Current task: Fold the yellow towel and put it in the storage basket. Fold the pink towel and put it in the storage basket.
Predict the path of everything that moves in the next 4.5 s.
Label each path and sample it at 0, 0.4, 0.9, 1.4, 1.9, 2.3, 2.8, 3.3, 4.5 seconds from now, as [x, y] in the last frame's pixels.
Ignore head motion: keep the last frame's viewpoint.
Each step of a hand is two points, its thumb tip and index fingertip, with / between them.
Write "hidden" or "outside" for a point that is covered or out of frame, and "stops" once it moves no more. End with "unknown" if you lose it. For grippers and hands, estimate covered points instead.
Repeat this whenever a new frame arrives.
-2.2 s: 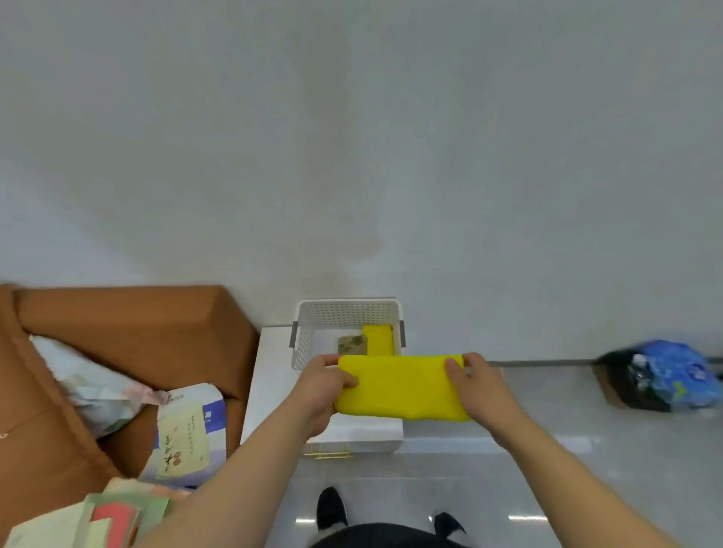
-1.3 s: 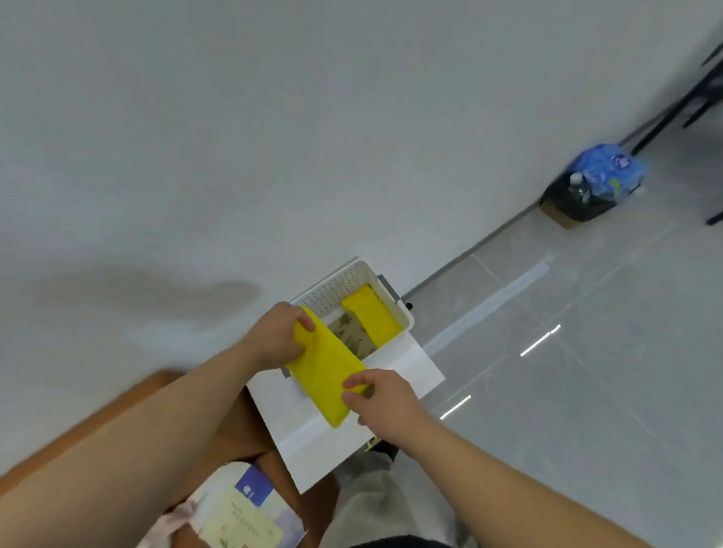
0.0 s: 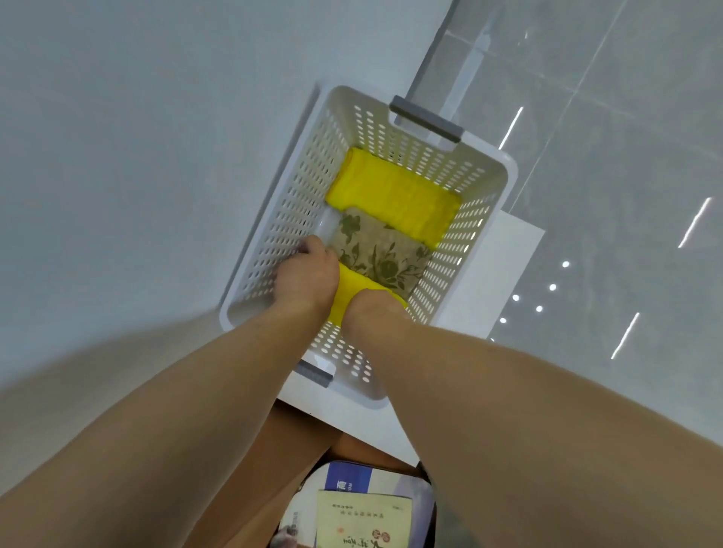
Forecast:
left hand: [311, 267]/[315, 251] [309, 266]/[309, 261] [327, 274]/[326, 272] [318, 309]/[312, 313] outside unknown
right hand: [351, 324]/[355, 321] [348, 324]/[346, 325] [353, 337]/[356, 325] [417, 383]/[407, 384] outside unknown

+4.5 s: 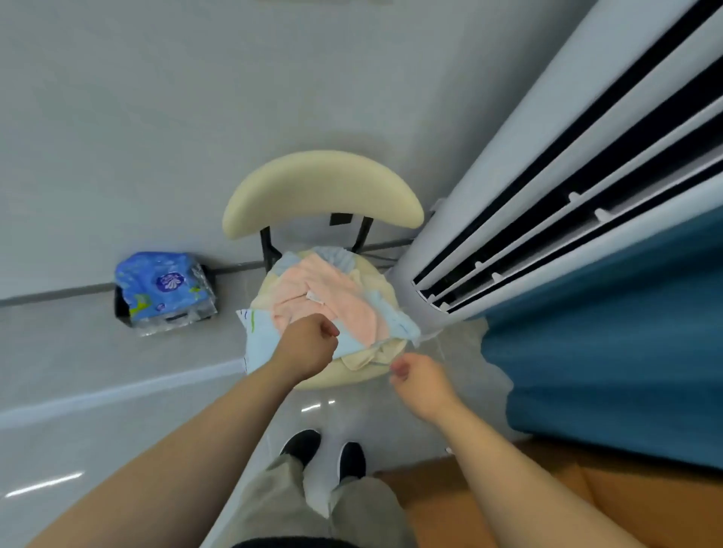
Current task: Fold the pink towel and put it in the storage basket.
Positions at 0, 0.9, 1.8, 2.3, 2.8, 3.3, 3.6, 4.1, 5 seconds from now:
pink towel: [322, 296] [326, 310] [303, 447] [252, 482] [270, 502] [248, 471] [259, 465] [262, 470] [246, 493]
left hand: [329, 340]/[337, 336] [331, 389]/[332, 383] [248, 515]/[284, 477] [233, 505]/[227, 497] [256, 512]/[246, 497] [218, 524]/[227, 527] [215, 522]/[220, 529] [205, 535]/[211, 515] [244, 506]/[250, 496]
right hand: [395, 381]/[390, 373] [354, 304]/[349, 295] [309, 441]/[301, 460] [282, 474]/[275, 465] [261, 486]/[263, 483] [256, 458]/[258, 433] [259, 456]/[260, 450] [260, 458]/[265, 450] [265, 471]/[242, 456]

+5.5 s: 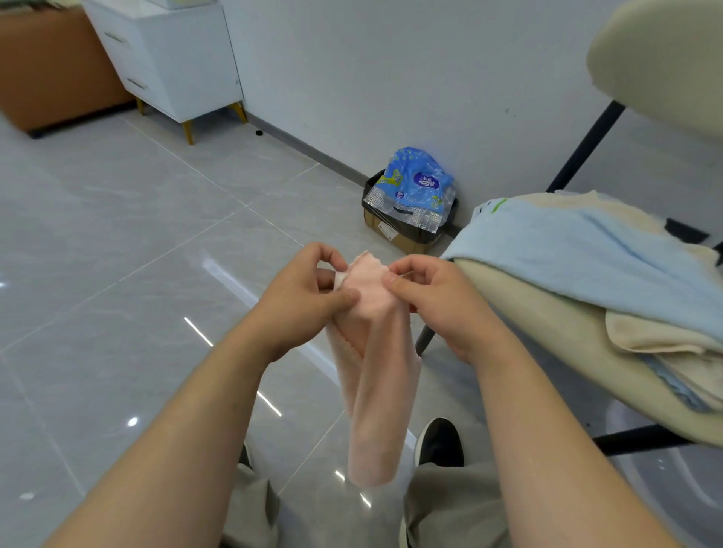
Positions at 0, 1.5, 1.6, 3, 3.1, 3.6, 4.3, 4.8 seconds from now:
pink towel: [376, 362] [356, 353] [356, 347] [367, 345] [364, 345] [357, 347] [333, 325] [330, 333]
left hand: [357, 292]/[346, 274] [347, 305]/[351, 300] [353, 298]/[350, 297] [338, 273]/[357, 286] [336, 273]/[353, 285] [338, 274]/[351, 283] [293, 242]/[304, 249] [263, 250]/[276, 254]
right hand: [379, 275]/[379, 279] [358, 321]/[361, 302] [362, 320]/[356, 287] [372, 299]/[355, 285] [367, 297]/[356, 256] [362, 296]/[346, 269] [388, 337]/[380, 343] [404, 334]/[389, 331]

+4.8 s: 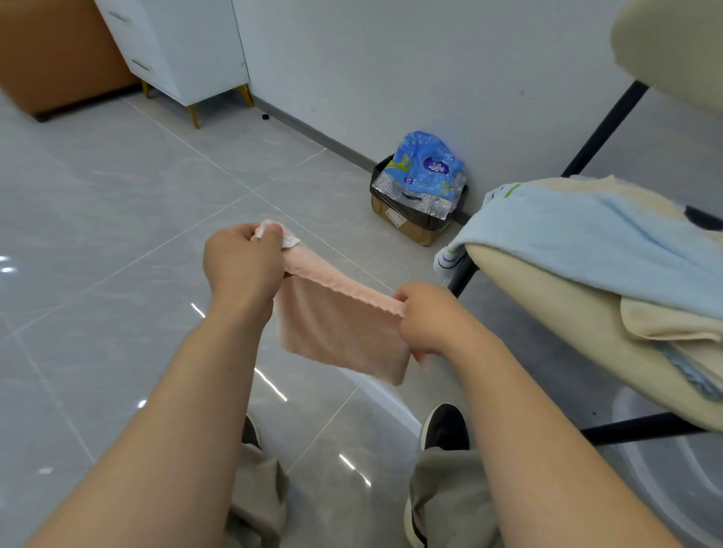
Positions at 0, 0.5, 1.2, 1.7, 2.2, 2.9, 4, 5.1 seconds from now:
pink towel: [341, 316] [297, 301] [358, 353] [362, 339] [377, 313] [370, 316] [388, 339] [384, 326]
left hand: [274, 232]/[287, 236] [270, 225]/[279, 230] [367, 294]/[359, 272] [359, 293]/[353, 293] [348, 313]/[346, 304] [283, 294]/[297, 297] [342, 305]/[353, 290] [389, 309]/[397, 263]
right hand: [415, 319]/[399, 315] [448, 305]/[440, 300] [376, 299]/[359, 272] [373, 285]/[368, 282] [430, 225]/[433, 234] [447, 265]/[439, 276] [427, 265]/[440, 289] [412, 279]/[396, 265]

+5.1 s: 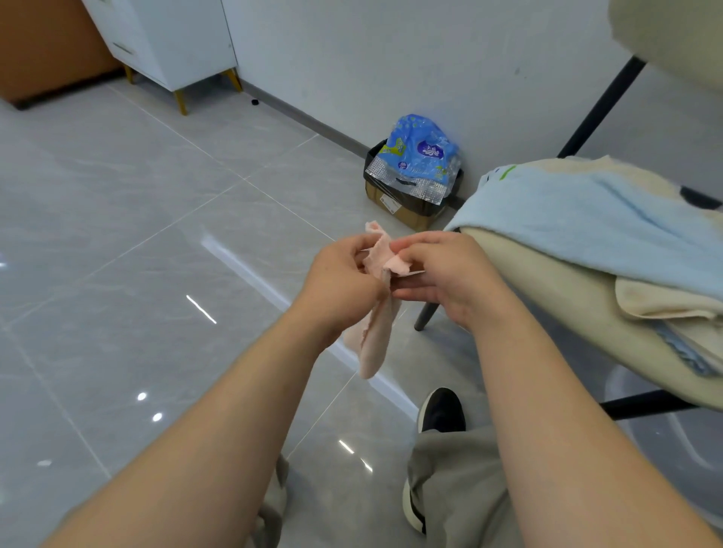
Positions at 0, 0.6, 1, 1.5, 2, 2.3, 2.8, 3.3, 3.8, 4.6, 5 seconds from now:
pink towel: [380, 311] [371, 335] [382, 329] [382, 317] [389, 310] [393, 293] [388, 321] [388, 310] [384, 313] [371, 303] [367, 314]
left hand: [384, 293]/[391, 247] [391, 282]/[390, 239] [365, 281]/[384, 257] [354, 272]/[374, 249] [324, 270]/[344, 252] [353, 279]/[367, 257] [347, 284]/[398, 260] [353, 283]/[374, 281] [349, 267]/[351, 263] [311, 268]/[338, 256] [329, 268]/[343, 268]
right hand: [407, 263]/[391, 249] [401, 253]/[385, 263] [416, 286]/[418, 313] [442, 328]/[440, 328] [456, 255]/[433, 249] [461, 247]/[455, 244] [462, 256]/[460, 252] [465, 255]/[464, 250] [465, 255]/[462, 255] [416, 274]/[424, 273] [443, 273]/[440, 275]

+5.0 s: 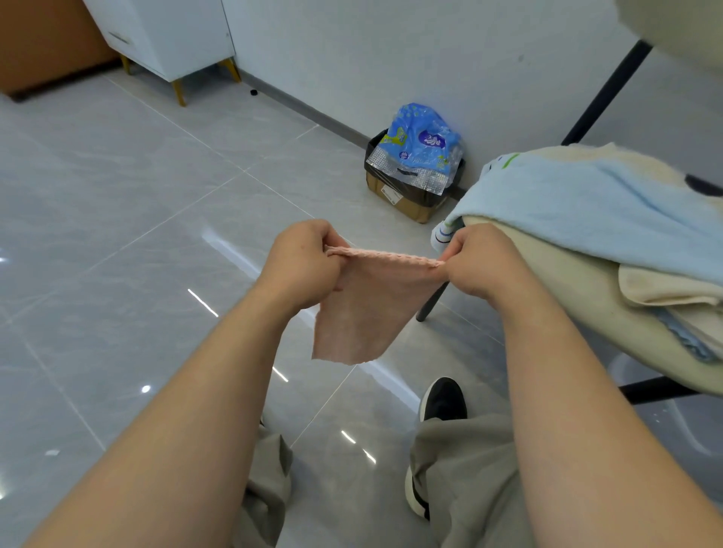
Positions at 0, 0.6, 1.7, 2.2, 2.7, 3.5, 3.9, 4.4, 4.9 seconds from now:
pink towel: [369, 303] [360, 318] [413, 290] [417, 285] [409, 269] [375, 241] [374, 256] [381, 232] [379, 284]
left hand: [332, 257]/[345, 257] [362, 266]/[357, 246] [362, 300]/[381, 296] [329, 304]/[334, 308] [274, 265]/[294, 266] [229, 210]/[238, 209] [250, 242]/[248, 240] [236, 181]/[232, 206] [269, 239]/[274, 236]
right hand: [445, 262]/[442, 264] [362, 262]/[362, 250] [498, 179]/[493, 183] [534, 190]/[528, 189] [556, 196]/[550, 201] [495, 198]/[486, 193] [490, 224]/[488, 222] [553, 174]/[549, 178] [481, 210]/[474, 218]

